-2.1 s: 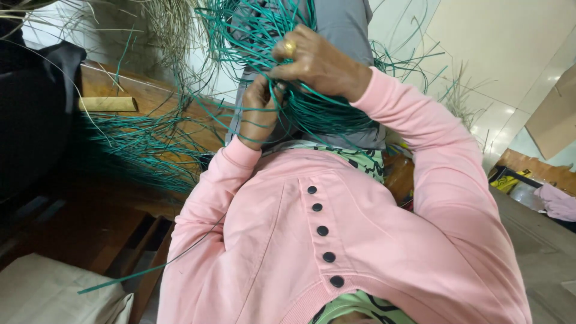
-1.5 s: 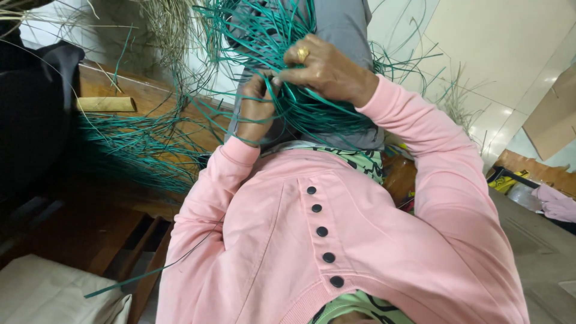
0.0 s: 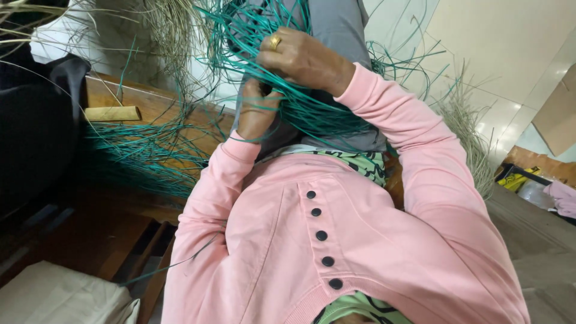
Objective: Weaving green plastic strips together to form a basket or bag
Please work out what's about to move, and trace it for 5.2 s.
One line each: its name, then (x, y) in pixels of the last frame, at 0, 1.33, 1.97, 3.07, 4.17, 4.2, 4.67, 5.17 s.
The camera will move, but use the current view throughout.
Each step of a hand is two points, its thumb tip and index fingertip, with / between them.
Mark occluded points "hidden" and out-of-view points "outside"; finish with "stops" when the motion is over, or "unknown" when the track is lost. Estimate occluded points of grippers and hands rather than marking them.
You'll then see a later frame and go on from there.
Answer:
partly woven green basket: (288, 70) (281, 61) (282, 65) (287, 71) (294, 70) (294, 70) (286, 67) (286, 74)
left hand: (285, 86)/(281, 83) (271, 77)/(268, 63) (246, 53)/(242, 57) (275, 85)/(280, 84) (291, 65)/(279, 60) (293, 66)/(282, 61) (245, 100)/(260, 112) (270, 79)/(268, 101)
right hand: (266, 67)/(263, 62) (276, 100)/(279, 90) (553, 25)/(546, 17) (293, 73)/(289, 67) (224, 168)/(225, 169) (216, 183)/(218, 184) (262, 99)/(260, 89) (294, 89)/(313, 108)

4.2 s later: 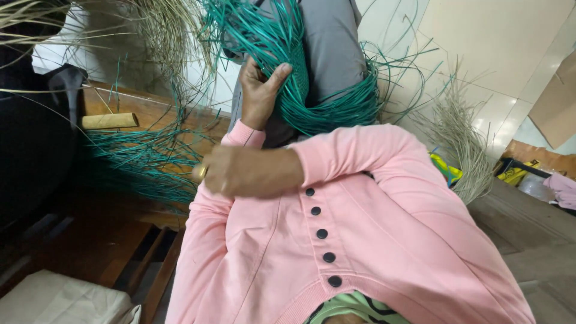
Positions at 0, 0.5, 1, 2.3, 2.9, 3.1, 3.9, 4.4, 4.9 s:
partly woven green basket: (288, 72) (279, 69) (281, 77) (280, 73) (280, 77) (279, 78) (294, 75) (278, 73) (275, 76)
left hand: (288, 68)/(277, 64) (243, 104)/(258, 115) (266, 82)/(265, 104) (265, 93)/(267, 100) (272, 100)/(269, 104) (266, 99)/(268, 101) (281, 85)/(287, 84) (266, 93)/(266, 94) (267, 95)/(268, 88)
right hand: (215, 186)/(218, 187) (257, 102)/(255, 91) (290, 91)/(310, 109) (286, 90)/(291, 95) (271, 96)/(259, 97) (266, 92)/(248, 82) (294, 85)/(286, 83) (268, 87)/(264, 78) (262, 85)/(253, 83)

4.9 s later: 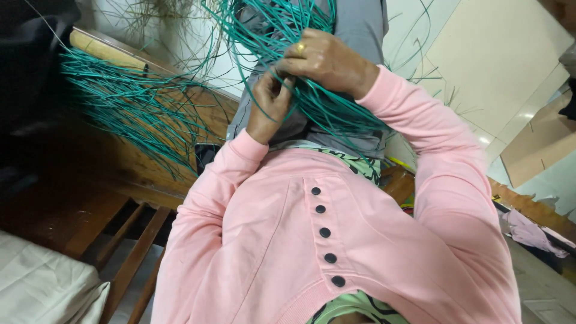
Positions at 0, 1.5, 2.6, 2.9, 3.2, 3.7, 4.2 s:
left hand: (288, 81)/(290, 74) (290, 80)/(290, 72) (295, 80)/(293, 75) (295, 78)/(299, 71) (300, 74)/(304, 67) (296, 77)/(297, 67) (298, 68)/(290, 50)
right hand: (290, 70)/(280, 66) (286, 67)/(289, 59) (297, 68)/(295, 61) (311, 76)/(308, 68) (318, 66)/(313, 62) (309, 65)/(314, 59) (317, 111)/(315, 56)

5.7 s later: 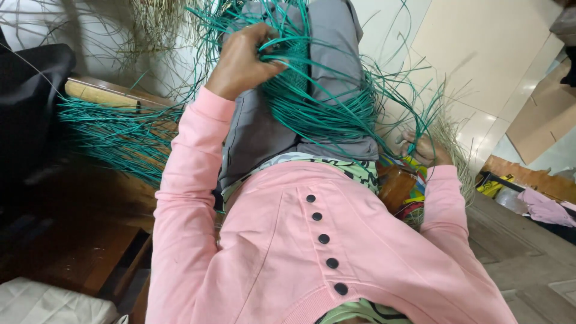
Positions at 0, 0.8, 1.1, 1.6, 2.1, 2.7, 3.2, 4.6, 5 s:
left hand: (273, 58)/(270, 43) outside (154, 15)/(142, 19) (267, 86)/(268, 86) (267, 86)/(267, 78) (264, 72)/(263, 59) (239, 62)/(253, 73) (259, 81)/(262, 79) (263, 78)/(268, 78)
right hand: (403, 133)/(400, 138) (409, 134)/(400, 137) (414, 130)/(430, 152) (298, 60)/(299, 57) (286, 68)/(280, 63) (213, 138)/(217, 134) (201, 183)/(188, 178) (299, 63)/(289, 48) (280, 84)/(269, 64)

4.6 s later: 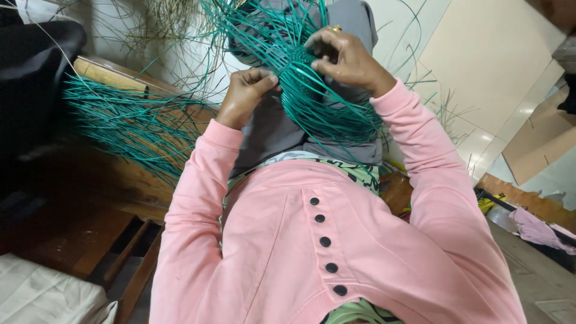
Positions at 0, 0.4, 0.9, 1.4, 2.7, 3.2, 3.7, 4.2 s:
right hand: (316, 66)/(308, 50) (296, 87)/(287, 65) (288, 74)/(281, 60) (279, 71)/(281, 59) (287, 93)/(287, 86) (276, 70)/(278, 63) (274, 60)/(270, 57) (280, 71)/(281, 63)

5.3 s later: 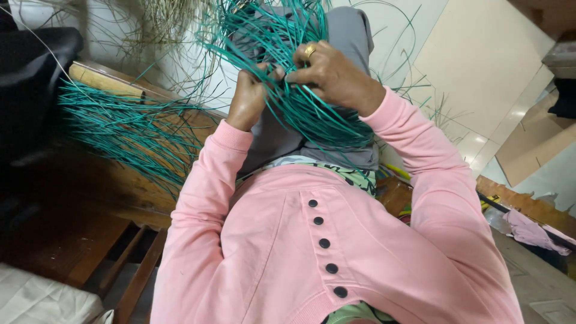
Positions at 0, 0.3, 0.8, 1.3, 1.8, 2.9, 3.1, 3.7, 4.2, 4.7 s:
left hand: (281, 76)/(283, 77) (287, 80)/(287, 64) (286, 76)/(290, 79) (277, 74)/(281, 74) (275, 77)/(283, 66) (283, 71)/(284, 56) (284, 68)/(279, 59) (271, 59)/(269, 57) outside (273, 84)/(275, 97)
right hand: (299, 85)/(289, 79) (279, 62)/(285, 50) (291, 77)/(286, 65) (298, 76)/(292, 70) (285, 54)/(288, 50) (287, 98)/(287, 86) (311, 125)/(309, 111) (426, 144)/(427, 153) (413, 148)/(421, 166) (359, 74)/(354, 80)

